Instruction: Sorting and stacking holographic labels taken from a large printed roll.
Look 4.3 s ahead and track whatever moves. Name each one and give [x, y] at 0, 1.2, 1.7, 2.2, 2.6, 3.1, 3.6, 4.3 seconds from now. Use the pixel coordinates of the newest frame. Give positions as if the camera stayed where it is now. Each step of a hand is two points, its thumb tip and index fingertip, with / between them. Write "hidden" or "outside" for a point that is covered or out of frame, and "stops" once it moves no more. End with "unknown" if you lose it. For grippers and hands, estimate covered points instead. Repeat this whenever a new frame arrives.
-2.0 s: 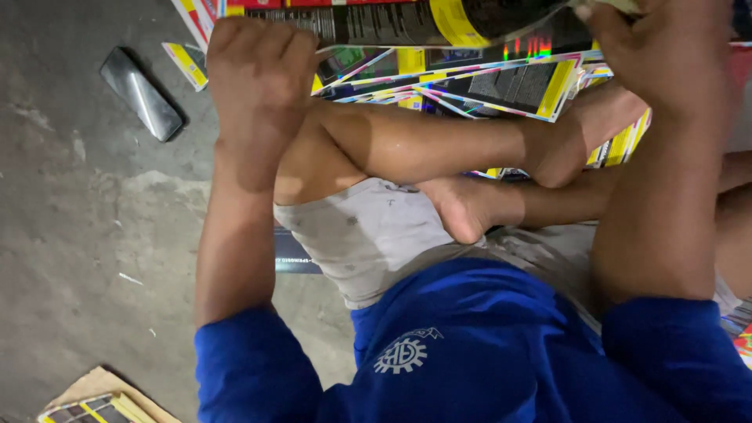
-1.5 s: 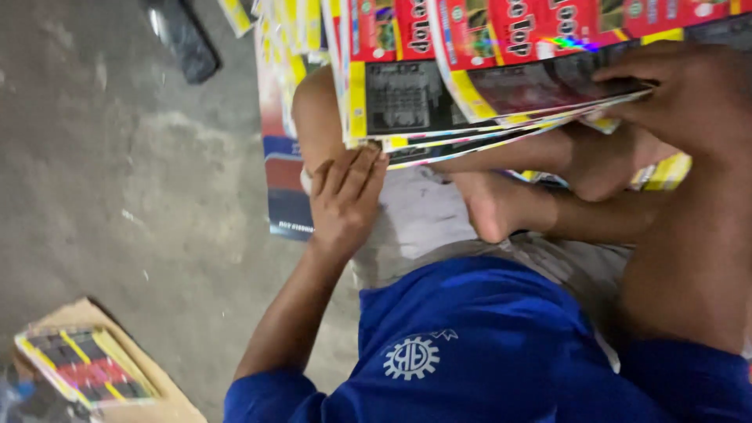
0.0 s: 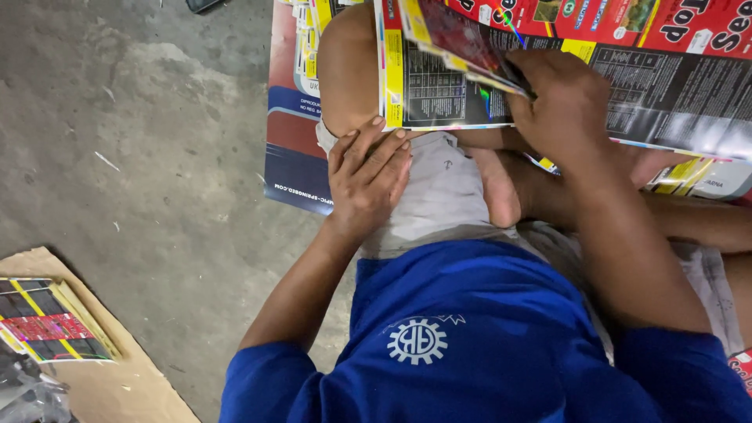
stack of holographic label sheets: [564, 53] [570, 50] outside outside [513, 60] [481, 52] [523, 32] outside
left hand: [405, 155]/[406, 146] [449, 123]/[455, 116] [423, 105]/[430, 91] [434, 94]/[437, 83] [292, 157]/[339, 129] [336, 44]/[340, 14] [376, 22]/outside outside
right hand: [513, 90]/[513, 58] [557, 64]/[563, 43] [623, 43]/outside [582, 50]/[591, 23] [433, 186]/[427, 129] [694, 44]/[724, 37] [699, 70]/[723, 42] outside

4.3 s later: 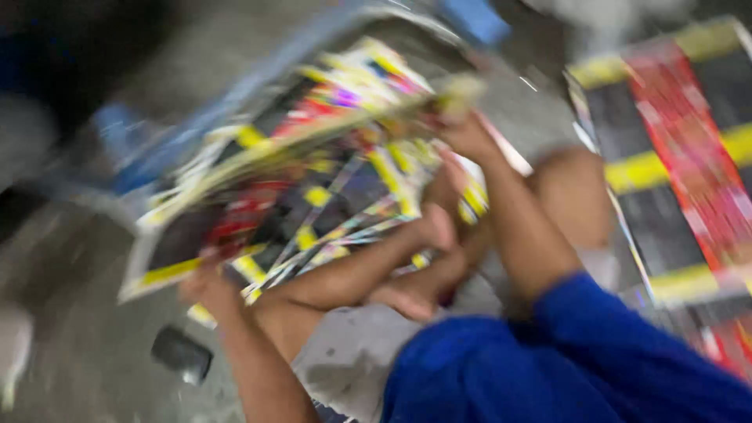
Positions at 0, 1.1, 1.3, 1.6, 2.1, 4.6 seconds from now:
stack of holographic label sheets: [305, 153] [682, 176] [651, 160] [636, 149] stops
left hand: [270, 237]/[265, 233] [467, 152]/[474, 161] [456, 141]/[468, 164] [476, 141]/[518, 185] [367, 159]/[367, 135] outside
right hand: [426, 133]/[427, 125] [726, 253]/[727, 257] [708, 232]/[725, 237] [661, 176]/[700, 153] [382, 242]/[408, 236] [396, 79]/[381, 90]

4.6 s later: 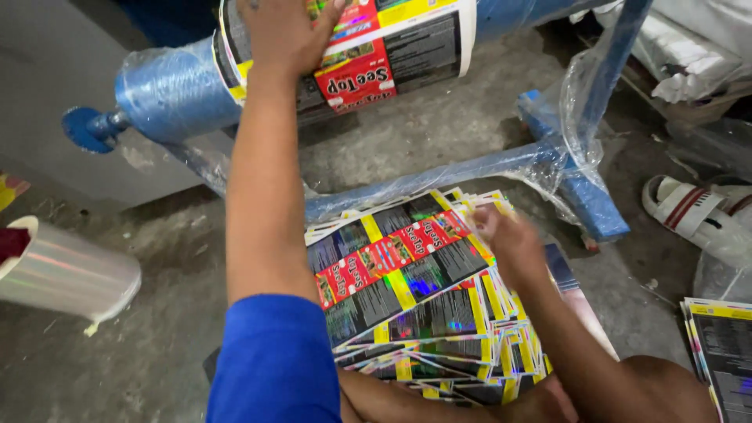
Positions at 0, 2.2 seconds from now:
left hand: [341, 9]/outside [320, 57]/[290, 16]
right hand: [498, 213]/[481, 214] [416, 56]/[410, 55]

